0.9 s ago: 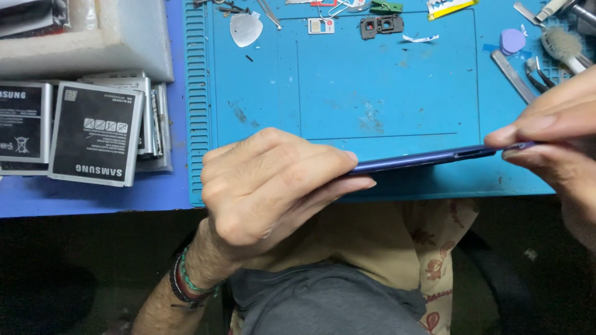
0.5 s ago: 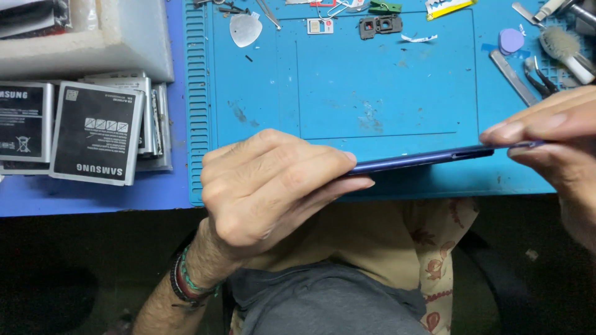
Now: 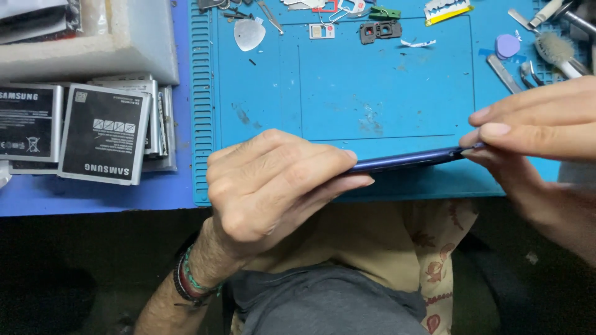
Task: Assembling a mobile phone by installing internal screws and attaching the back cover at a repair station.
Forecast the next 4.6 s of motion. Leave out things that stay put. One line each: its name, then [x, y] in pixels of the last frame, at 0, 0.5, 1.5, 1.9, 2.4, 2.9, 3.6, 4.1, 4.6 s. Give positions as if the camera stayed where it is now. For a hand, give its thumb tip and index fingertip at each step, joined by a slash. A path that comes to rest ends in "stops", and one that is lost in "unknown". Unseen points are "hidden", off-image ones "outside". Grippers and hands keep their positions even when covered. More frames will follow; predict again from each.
blue phone body without screen: [384, 163] [380, 165] [395, 166] [415, 151] [395, 160] [386, 154] [342, 138] [305, 123] [370, 143]
left hand: [368, 170]/[352, 161] [369, 174]/[352, 162] [367, 173]/[356, 160] [355, 169]/[332, 89] [417, 217]/[364, 127] [419, 304]/[425, 293] [287, 198]/[272, 153] [269, 178]/[278, 135] [282, 197]/[282, 152]
right hand: [475, 169]/[482, 130] [457, 197]/[459, 148] [437, 179]/[471, 104] [467, 71]/outside [402, 166]/[389, 102] [404, 156]/[398, 100] unknown

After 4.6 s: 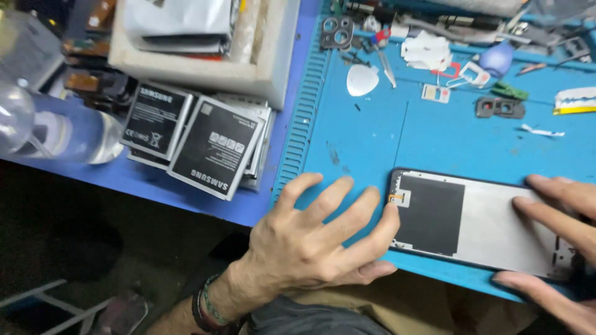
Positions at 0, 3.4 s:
blue phone body without screen: [482, 223] [467, 234]
left hand: [396, 267]/[392, 210] [376, 283]/[363, 223]

